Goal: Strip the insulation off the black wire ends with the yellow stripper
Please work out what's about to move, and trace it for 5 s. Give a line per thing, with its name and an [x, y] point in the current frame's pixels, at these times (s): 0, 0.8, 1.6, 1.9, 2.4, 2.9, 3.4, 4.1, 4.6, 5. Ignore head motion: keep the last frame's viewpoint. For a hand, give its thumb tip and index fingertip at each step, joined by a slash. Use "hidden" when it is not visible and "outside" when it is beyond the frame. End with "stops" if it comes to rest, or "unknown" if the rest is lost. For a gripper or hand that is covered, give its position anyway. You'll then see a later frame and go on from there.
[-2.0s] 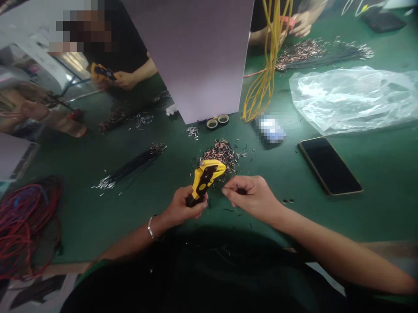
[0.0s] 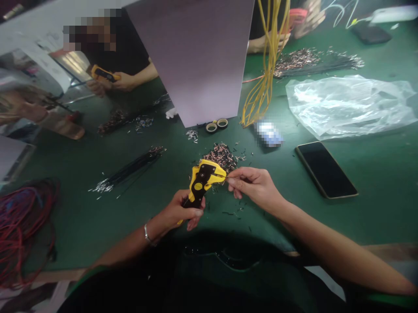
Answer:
yellow and black wire stripper: [199, 186] [195, 185] [200, 187] [200, 188] [198, 188] [198, 188] [200, 186] [186, 174] stops
short black wire: [238, 178] [234, 177] [240, 176] [240, 175] [239, 175] [239, 176] [242, 177] [240, 176] [228, 195] [231, 194]
left hand: [205, 214]/[203, 208] [204, 213]/[205, 207] [196, 224]/[212, 206] [197, 224]/[211, 208] [199, 223]/[209, 210] [204, 223]/[208, 213] [204, 216]/[202, 210] [192, 205]/[199, 191] [190, 204]/[201, 186] [189, 207]/[202, 189]
right hand: [227, 181]/[227, 182] [226, 180]/[228, 182] [230, 179]/[229, 179] [232, 178]/[229, 178] [231, 178]/[227, 177] [230, 179]/[226, 178] [229, 179]/[226, 178] [230, 179]/[227, 179] [220, 196]/[217, 201] [221, 195]/[220, 202]

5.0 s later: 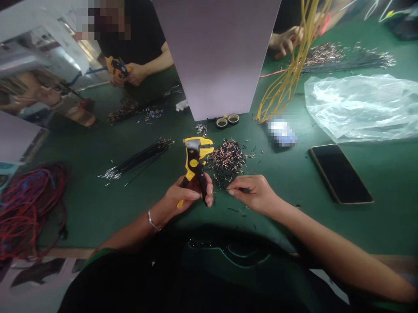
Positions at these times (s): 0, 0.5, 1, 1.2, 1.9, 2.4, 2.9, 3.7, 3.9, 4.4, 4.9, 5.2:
yellow and black wire stripper: [194, 164] [195, 166] [204, 171] [208, 175] [214, 180] [215, 183] [214, 184] [211, 179] [209, 179] [209, 179] [211, 181] [211, 182]
short black wire: [239, 190] [245, 177] [248, 176] [249, 177] [241, 187] [238, 191] [237, 192] [242, 192] [242, 187] [248, 172] stops
left hand: [197, 199]/[210, 182] [198, 200]/[211, 182] [200, 204]/[217, 185] [205, 208]/[221, 188] [211, 215]/[224, 195] [214, 217]/[226, 197] [220, 214]/[222, 201] [215, 199]/[210, 196] [216, 202]/[213, 194] [207, 210]/[219, 196] [208, 213]/[220, 201] [210, 214]/[222, 203]
right hand: [229, 190]/[227, 197] [238, 177]/[233, 182] [241, 174]/[235, 176] [242, 175]/[236, 180] [238, 185]/[232, 193] [234, 188]/[232, 202] [232, 190]/[231, 207] [234, 188]/[224, 191] [234, 184]/[225, 184] [242, 173]/[234, 172] [241, 171]/[235, 172] [240, 174]/[234, 177]

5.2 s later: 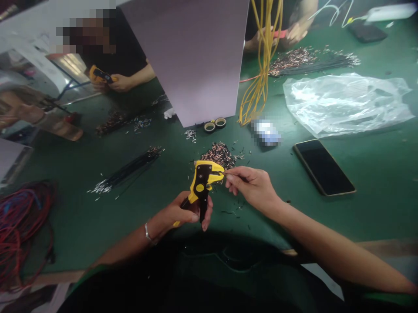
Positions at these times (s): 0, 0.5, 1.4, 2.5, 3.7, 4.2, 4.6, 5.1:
yellow and black wire stripper: [200, 188] [199, 188] [198, 189] [184, 171] [192, 174] [196, 180] [203, 186] [208, 190]
short black wire: [236, 176] [235, 176] [236, 177] [232, 184] [233, 182] [233, 180] [233, 184] [230, 191]
left hand: [200, 221]/[213, 207] [203, 220]/[210, 211] [203, 217]/[206, 210] [192, 201]/[200, 184] [195, 206]/[205, 184] [198, 214]/[210, 192] [205, 217]/[214, 195] [209, 220]/[219, 203]
right hand: [228, 177]/[223, 180] [228, 178]/[223, 181] [226, 179]/[223, 179] [224, 184]/[220, 188] [222, 183]/[219, 186] [223, 180]/[220, 182] [227, 183]/[226, 192] [223, 192]/[225, 207]

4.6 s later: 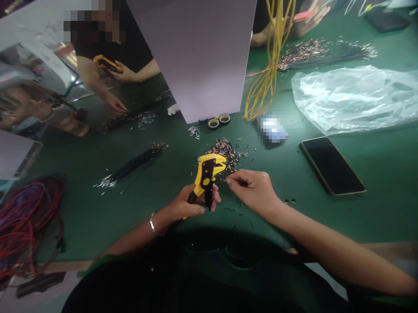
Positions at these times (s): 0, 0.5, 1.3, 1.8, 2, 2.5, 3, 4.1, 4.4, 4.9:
short black wire: [237, 181] [234, 188] [231, 189] [232, 188] [230, 188] [231, 181] [234, 179] [243, 174] stops
left hand: [208, 213]/[218, 191] [212, 216]/[222, 200] [214, 213]/[213, 205] [213, 208]/[209, 204] [213, 203]/[207, 200] [209, 206]/[211, 196] [203, 209]/[212, 196] [207, 213]/[215, 198] [203, 216]/[216, 200] [207, 216]/[215, 205]
right hand: [231, 179]/[229, 189] [226, 189]/[229, 203] [217, 192]/[223, 200] [217, 191]/[224, 198] [218, 190]/[221, 197] [223, 182]/[219, 185] [225, 181]/[227, 182] [231, 174]/[233, 177] stops

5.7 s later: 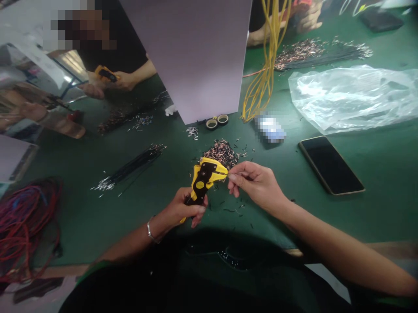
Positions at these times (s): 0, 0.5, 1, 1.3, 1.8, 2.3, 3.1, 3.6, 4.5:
left hand: [207, 210]/[206, 205] [207, 210]/[204, 206] [208, 210]/[207, 205] [205, 210]/[209, 200] [200, 218]/[214, 200] [203, 218]/[214, 204] [205, 210]/[203, 205] [201, 216]/[213, 202] [201, 223]/[217, 205]

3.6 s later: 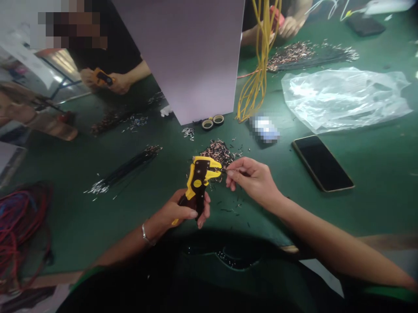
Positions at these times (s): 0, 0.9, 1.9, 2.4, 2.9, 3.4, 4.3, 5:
yellow and black wire stripper: [197, 183] [200, 187] [199, 188] [198, 189] [196, 183] [182, 170] [194, 176] [197, 181]
short black wire: [237, 170] [237, 173] [237, 174] [237, 175] [240, 173] [234, 181] [238, 177] [239, 169]
left hand: [198, 216]/[210, 202] [198, 224]/[214, 205] [207, 220]/[209, 209] [206, 217]/[206, 209] [203, 211]/[206, 202] [198, 197]/[198, 185] [205, 199]/[206, 189] [199, 213]/[212, 194]
right hand: [228, 173]/[232, 172] [226, 175]/[229, 174] [226, 176]/[229, 175] [227, 177]/[230, 176] [227, 174]/[230, 173] [225, 182]/[226, 181] [229, 178]/[227, 179] [227, 169]/[231, 172]

